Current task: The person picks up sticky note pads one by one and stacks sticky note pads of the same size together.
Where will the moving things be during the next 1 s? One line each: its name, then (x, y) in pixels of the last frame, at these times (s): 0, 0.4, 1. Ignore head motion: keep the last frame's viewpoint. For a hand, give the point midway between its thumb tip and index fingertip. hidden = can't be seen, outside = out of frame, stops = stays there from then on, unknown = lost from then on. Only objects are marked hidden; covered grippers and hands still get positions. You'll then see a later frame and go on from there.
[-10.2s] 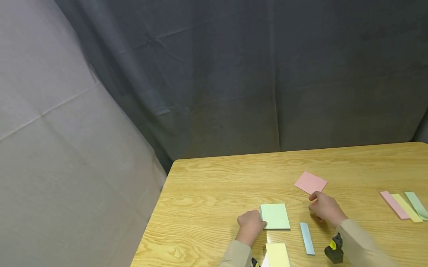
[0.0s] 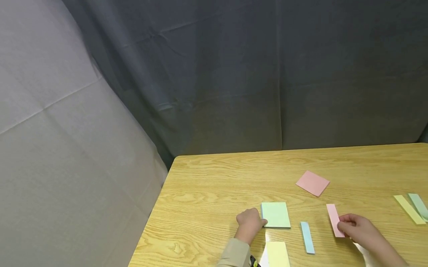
narrow pink sticky note pad: hidden (323, 225) (309, 235)

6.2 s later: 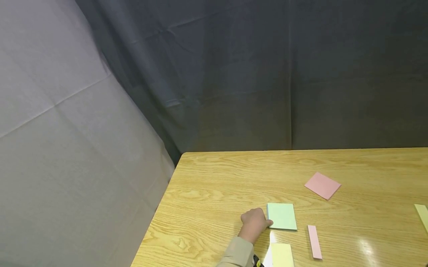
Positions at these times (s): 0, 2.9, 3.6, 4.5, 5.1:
narrow green sticky note pad: hidden hidden hidden (346, 223) (334, 228)

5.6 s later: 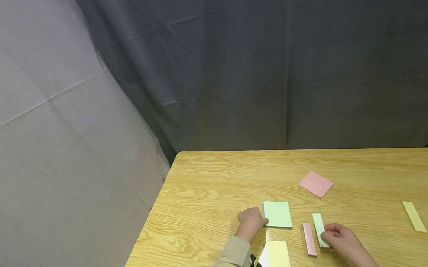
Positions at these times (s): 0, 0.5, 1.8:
narrow green sticky note pad: (320, 230) (312, 236) (309, 238)
right hand: (325, 229) (318, 236) (315, 237)

